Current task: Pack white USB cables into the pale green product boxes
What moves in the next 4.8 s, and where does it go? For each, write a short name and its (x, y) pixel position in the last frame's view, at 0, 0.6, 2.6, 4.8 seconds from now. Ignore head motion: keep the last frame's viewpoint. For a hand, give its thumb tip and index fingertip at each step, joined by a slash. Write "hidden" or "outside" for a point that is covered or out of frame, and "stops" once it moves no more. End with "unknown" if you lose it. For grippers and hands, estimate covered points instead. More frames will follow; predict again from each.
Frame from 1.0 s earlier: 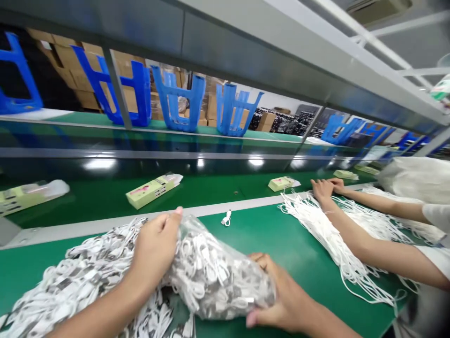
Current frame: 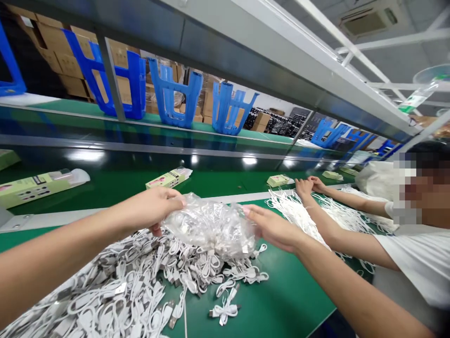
pale green product box: (34, 188) (34, 188) (34, 188) (161, 175)
right hand: (245, 209)/(239, 215) (247, 215)/(243, 203) (225, 207)/(220, 207) (222, 187)/(220, 189)

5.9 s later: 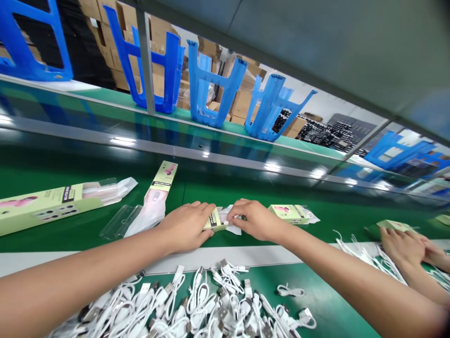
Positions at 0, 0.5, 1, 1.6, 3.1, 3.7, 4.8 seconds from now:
pale green product box: (212, 220) (232, 216) (331, 211) stops
pale green product box: (163, 178) (163, 178) (188, 189) (207, 191) (211, 179) (221, 180) (213, 179)
coiled white USB cable: (290, 291) (290, 291) (290, 291) (290, 291) (290, 291) (290, 291) (289, 281)
left hand: (212, 232)/(215, 211) (236, 226)/(237, 203) (175, 187)/(202, 185) (201, 200)/(206, 187) (206, 184)/(208, 170) (217, 185)/(218, 171) (214, 184)/(206, 173)
right hand: (232, 220)/(228, 224) (239, 225)/(240, 197) (156, 245)/(140, 240) (204, 222)/(188, 212) (227, 184)/(222, 178) (234, 185)/(231, 181) (298, 288)/(292, 282)

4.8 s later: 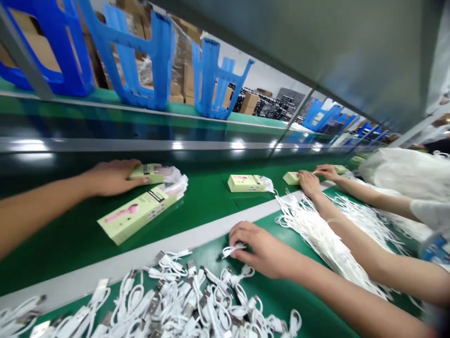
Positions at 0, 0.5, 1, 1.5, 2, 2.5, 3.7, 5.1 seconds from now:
pale green product box: (147, 173) (155, 172) (166, 170) (180, 168) (196, 167) (224, 169) stops
pale green product box: (137, 212) (137, 212) (137, 212) (137, 212) (137, 212) (206, 194) (199, 190) (202, 187)
coiled white USB cable: (233, 250) (181, 159) (192, 169) hidden hidden hidden hidden hidden
left hand: (149, 178)/(142, 167) (162, 178)/(157, 167) (174, 176)/(168, 168) (185, 175)/(177, 166) (196, 170)/(189, 161) (187, 204)/(199, 182) (199, 197)/(200, 184) unknown
right hand: (236, 254)/(232, 251) (177, 160)/(179, 156) (193, 170)/(188, 166) (204, 168)/(194, 166) (228, 168)/(218, 158) (258, 288)/(244, 275) (227, 186)/(226, 187) (237, 277)/(223, 275)

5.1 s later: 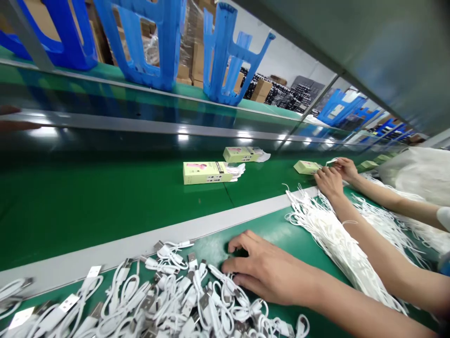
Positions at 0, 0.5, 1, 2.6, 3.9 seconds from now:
pale green product box: hidden hidden hidden (141, 179) (162, 176)
coiled white USB cable: hidden (220, 221) (213, 223) (212, 224) (152, 188)
right hand: (240, 273)/(224, 269) (230, 238)/(220, 219) (218, 228)/(220, 227) (184, 184)/(168, 171) (165, 192)/(168, 191)

